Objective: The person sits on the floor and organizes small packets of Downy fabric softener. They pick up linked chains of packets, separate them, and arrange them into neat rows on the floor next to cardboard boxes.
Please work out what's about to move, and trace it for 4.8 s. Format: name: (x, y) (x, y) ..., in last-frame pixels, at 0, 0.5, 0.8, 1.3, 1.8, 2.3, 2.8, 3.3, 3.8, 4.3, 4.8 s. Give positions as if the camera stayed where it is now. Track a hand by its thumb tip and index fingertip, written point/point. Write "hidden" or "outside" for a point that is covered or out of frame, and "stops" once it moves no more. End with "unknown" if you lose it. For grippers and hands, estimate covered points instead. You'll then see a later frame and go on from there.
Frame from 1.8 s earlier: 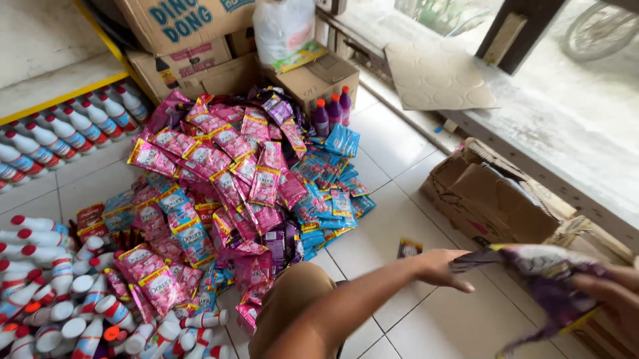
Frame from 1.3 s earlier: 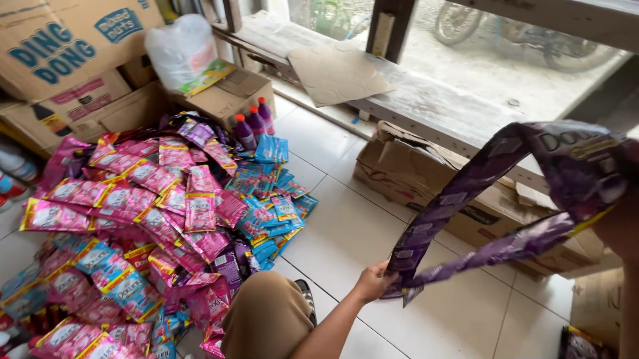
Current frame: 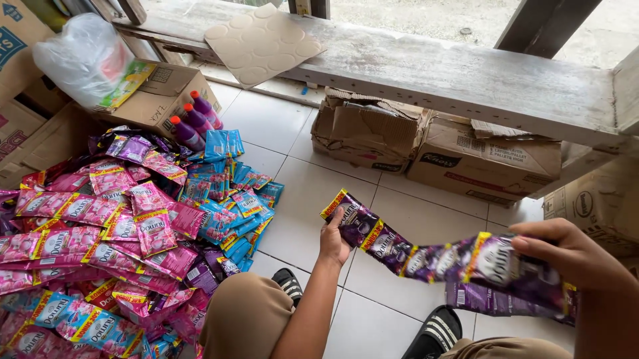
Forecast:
purple Downy sachet strip: (459, 259) (416, 229) (399, 231) (381, 226) (362, 220) (315, 238) (331, 231) (357, 222) (400, 252) (396, 256) (455, 280)
left hand: (340, 208)/(344, 203) (373, 208)/(379, 196) (369, 213)/(391, 209) (355, 211)/(371, 207) (359, 206)/(358, 199) (266, 195)/(276, 186) (247, 196)/(242, 193) (353, 209)/(348, 201) (372, 234)/(394, 220) (379, 220)/(398, 218) (463, 232)/(474, 236)
right hand: (522, 247)/(514, 255) (452, 240)/(436, 223) (427, 219)/(414, 203) (399, 226)/(392, 218) (389, 238)/(394, 202) (385, 306)/(378, 296) (428, 272)/(410, 242) (411, 248)/(405, 238) (405, 215)/(409, 207) (447, 278)/(428, 241) (490, 303)/(478, 288)

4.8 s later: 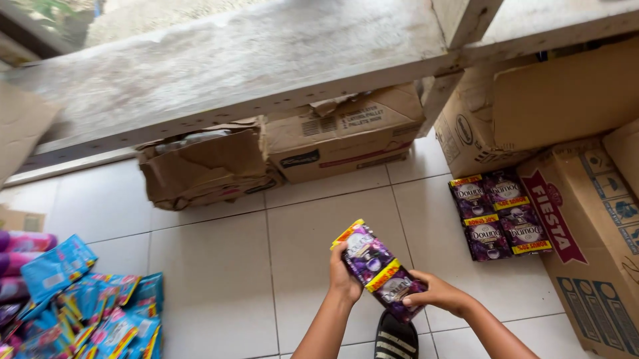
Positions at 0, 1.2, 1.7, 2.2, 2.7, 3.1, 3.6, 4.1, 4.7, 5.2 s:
purple Downy sachet strip: (379, 271) (448, 207) stops
left hand: (345, 241)/(361, 234) (441, 214)/(422, 200) (447, 216)/(429, 200) (451, 222)/(429, 204) (449, 222)/(429, 207) (433, 225)/(410, 213) (211, 328)/(206, 319) outside outside outside
right hand: (406, 304)/(396, 281) (461, 243)/(464, 241) (480, 232)/(480, 214) (469, 219)/(480, 203) (458, 228)/(470, 213) (451, 227)/(467, 211) (394, 289)/(387, 273) outside outside (197, 338)/(190, 326)

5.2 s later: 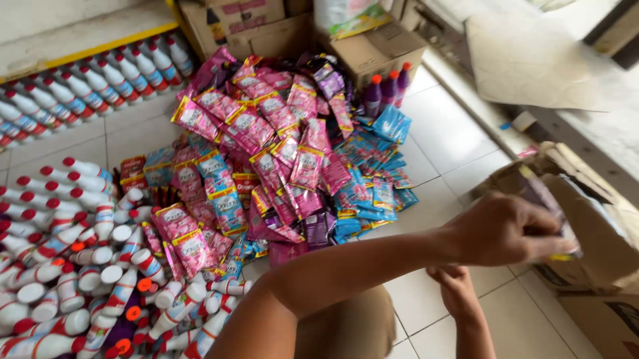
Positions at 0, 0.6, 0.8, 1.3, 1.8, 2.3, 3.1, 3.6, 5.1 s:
purple Downy sachet strip: (547, 211) outside outside outside outside outside (471, 257) (477, 250) (562, 323)
left hand: (563, 253)/(545, 249) outside outside/(638, 74) (553, 302)/(539, 308) outside/(628, 336) (549, 269)/(588, 290) (510, 213)/(512, 200) (455, 170)/(448, 153) (535, 255)/(572, 277)
right hand: (434, 268)/(432, 252) (629, 350)/(615, 328) unknown

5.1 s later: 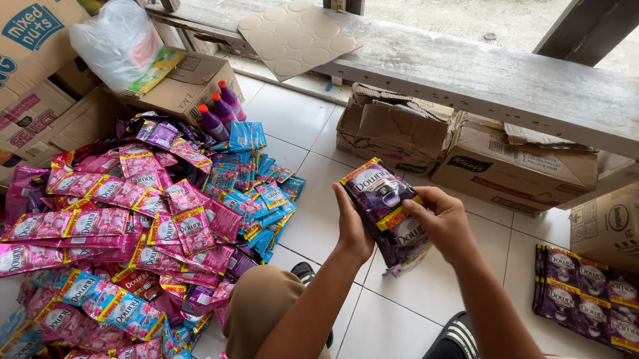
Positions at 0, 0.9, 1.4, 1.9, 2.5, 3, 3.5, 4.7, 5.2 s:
purple Downy sachet strip: (389, 214) (310, 212) (331, 215) (430, 222) (547, 239) (550, 272) (566, 266) (555, 261) (531, 274)
left hand: (346, 184)/(378, 180) (267, 167)/(262, 159) (284, 173)/(273, 162) (372, 194)/(397, 191) (479, 228)/(484, 233) (516, 266)/(504, 264) (532, 269)/(514, 253) (510, 277)/(481, 259) (344, 262)/(336, 250)
right hand: (405, 204)/(404, 194) (368, 296)/(362, 288) (402, 266)/(399, 257) (413, 186)/(418, 184) (498, 279)/(479, 259) (512, 318)/(506, 316) (520, 309)/(522, 312) (513, 306)/(514, 307) (492, 315)/(485, 312)

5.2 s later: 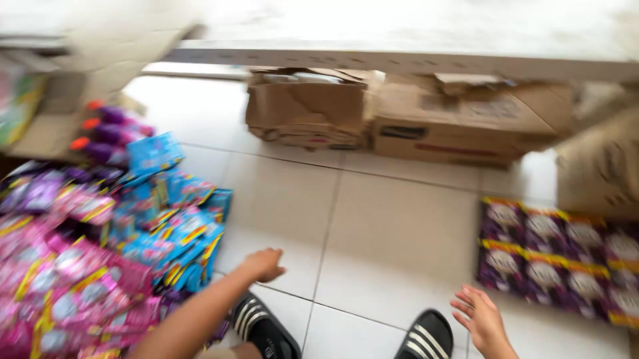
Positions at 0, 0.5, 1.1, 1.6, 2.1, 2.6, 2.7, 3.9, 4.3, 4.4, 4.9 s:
pink Downy sachet strip: outside outside outside outside outside (24, 320) (27, 301) (103, 52) (201, 35) (197, 56) (171, 303)
left hand: (286, 270)/(279, 256) (144, 336)/(143, 326) (191, 343)/(187, 341) outside outside outside outside outside/(193, 246) (171, 231)/(209, 201) (160, 232)/(200, 201) (111, 244)/(128, 229)
right hand: (469, 294)/(463, 290) (355, 277)/(359, 273) (191, 321)/(198, 316) (199, 328)/(202, 312) (132, 352)/(140, 342) (106, 290)/(106, 294) (78, 301)/(81, 293) unknown

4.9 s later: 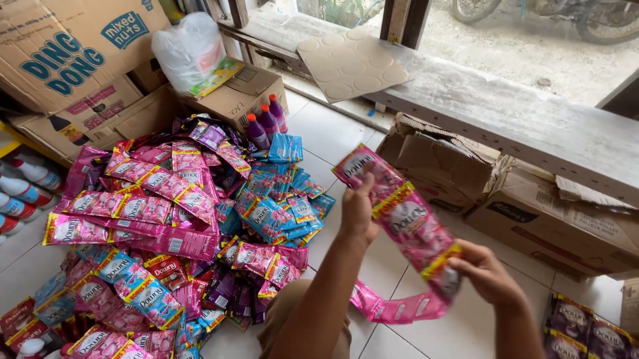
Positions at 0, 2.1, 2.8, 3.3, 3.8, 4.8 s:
pink Downy sachet strip: (411, 227) (534, 223) (461, 226) (442, 235) (374, 229) (407, 254)
left hand: (370, 175)/(377, 171) (456, 221)/(470, 223) (425, 205)/(439, 200) (455, 221)/(452, 212) (366, 183)/(368, 181) (357, 180)/(354, 173)
right hand: (449, 263)/(437, 255) outside (530, 209)/(505, 194) (469, 238)/(479, 228) (396, 328)/(393, 319) (530, 346)/(552, 290)

